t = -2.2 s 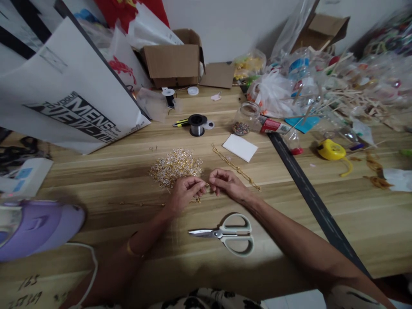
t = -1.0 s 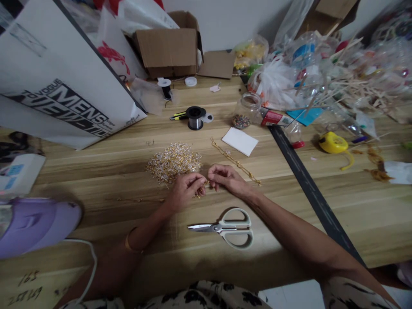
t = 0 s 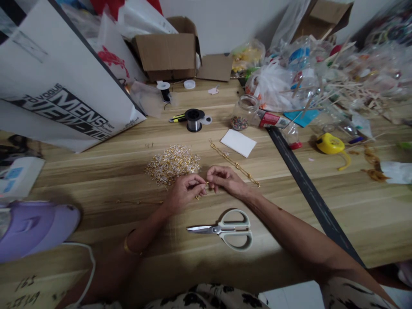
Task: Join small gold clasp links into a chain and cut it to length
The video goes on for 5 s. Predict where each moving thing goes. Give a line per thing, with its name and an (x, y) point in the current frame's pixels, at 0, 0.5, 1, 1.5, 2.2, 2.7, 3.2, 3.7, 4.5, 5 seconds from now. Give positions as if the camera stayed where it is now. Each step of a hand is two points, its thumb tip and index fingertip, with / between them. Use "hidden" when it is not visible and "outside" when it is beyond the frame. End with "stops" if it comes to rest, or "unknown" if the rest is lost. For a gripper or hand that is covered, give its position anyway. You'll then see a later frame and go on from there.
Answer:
left hand: (207, 186)/(205, 187) (203, 183)/(202, 184) (210, 186)/(206, 184) (209, 186)/(204, 186) (206, 186)/(204, 187) (206, 183)/(203, 185) (206, 188)/(204, 196) (207, 190)/(205, 196) (203, 181)/(203, 180) (205, 183)/(202, 185)
right hand: (208, 179)/(209, 182) (209, 179)/(209, 182) (207, 181)/(208, 183) (206, 181)/(208, 183) (209, 174)/(211, 178) (204, 180)/(204, 181) (206, 190)/(206, 192) (207, 191)/(207, 192) (207, 183)/(208, 185) (207, 183)/(209, 185)

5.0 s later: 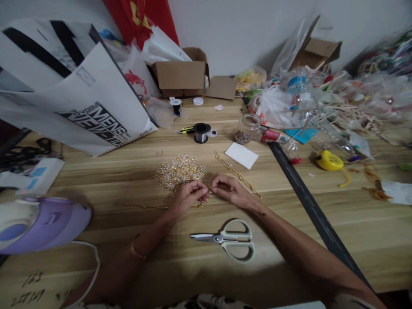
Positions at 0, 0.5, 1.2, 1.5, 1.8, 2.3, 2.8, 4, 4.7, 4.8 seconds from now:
right hand: (213, 190)/(214, 192) (211, 193)/(213, 195) (208, 193)/(211, 196) (209, 191)/(210, 194) (210, 189)/(209, 191) (212, 191)/(204, 187) (210, 193)/(209, 194) (212, 188)/(213, 188) (208, 192)/(207, 192) (207, 192)/(207, 192)

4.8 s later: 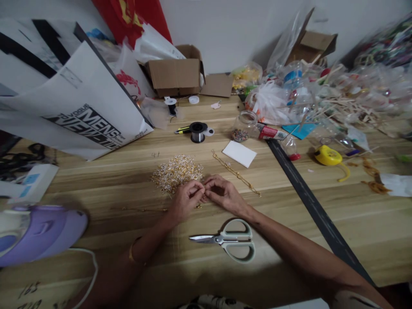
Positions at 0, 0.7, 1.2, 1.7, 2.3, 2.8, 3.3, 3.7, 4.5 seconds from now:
short gold link chain: (201, 203) (199, 205) (200, 205) (200, 206) (203, 204) (206, 203) (203, 213) (191, 219) (191, 219)
left hand: (206, 191)/(203, 192) (207, 189)/(203, 190) (207, 188)/(203, 190) (208, 193)/(206, 196) (206, 194)/(206, 197) (205, 203)/(203, 206) (200, 217)/(198, 221) (180, 189)/(181, 191) (178, 172)/(176, 172)
right hand: (205, 193)/(204, 193) (206, 192)/(207, 195) (207, 191)/(208, 194) (207, 191)/(210, 194) (206, 196)/(210, 199) (211, 201)/(212, 204) (212, 205)/(213, 211) stops

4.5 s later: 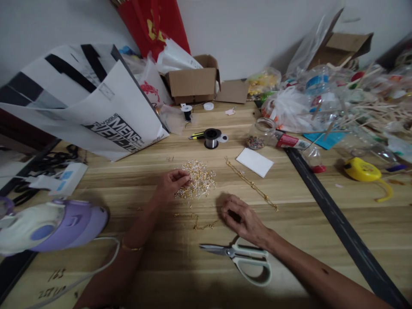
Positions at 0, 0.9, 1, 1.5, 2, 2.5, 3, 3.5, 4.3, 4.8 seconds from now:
left hand: (192, 177)/(189, 177) (198, 184)/(197, 179) (196, 182)/(196, 179) (190, 180)/(193, 178) (192, 177)/(192, 175) (195, 178)/(192, 175) (193, 183)/(193, 178) (187, 181)/(191, 182) (187, 185)/(188, 186) (189, 183)/(187, 182)

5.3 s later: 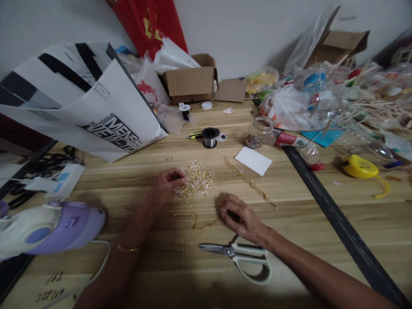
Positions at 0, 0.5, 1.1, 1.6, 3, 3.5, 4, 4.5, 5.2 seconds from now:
left hand: (188, 181)/(184, 179) (188, 181)/(188, 178) (189, 183)/(191, 179) (191, 182)/(191, 179) (192, 190)/(192, 193) (190, 184)/(189, 187) (188, 183)/(187, 185) (191, 186)/(191, 188) (185, 184)/(187, 187)

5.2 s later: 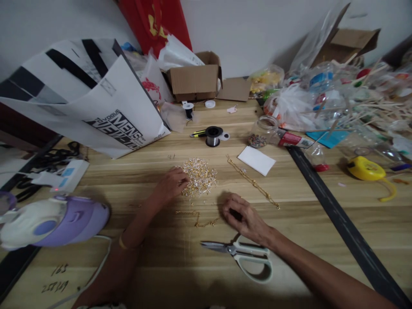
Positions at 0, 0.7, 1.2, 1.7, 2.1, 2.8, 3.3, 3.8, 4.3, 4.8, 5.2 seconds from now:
left hand: (188, 182)/(190, 185) (194, 183)/(195, 187) (180, 187)/(180, 189) (177, 185)/(179, 187) (173, 185)/(176, 186) (176, 184)/(177, 186) (174, 186)/(176, 189) (176, 186)/(179, 188) (177, 186)/(179, 188) (176, 182)/(176, 185) (180, 180)/(178, 181)

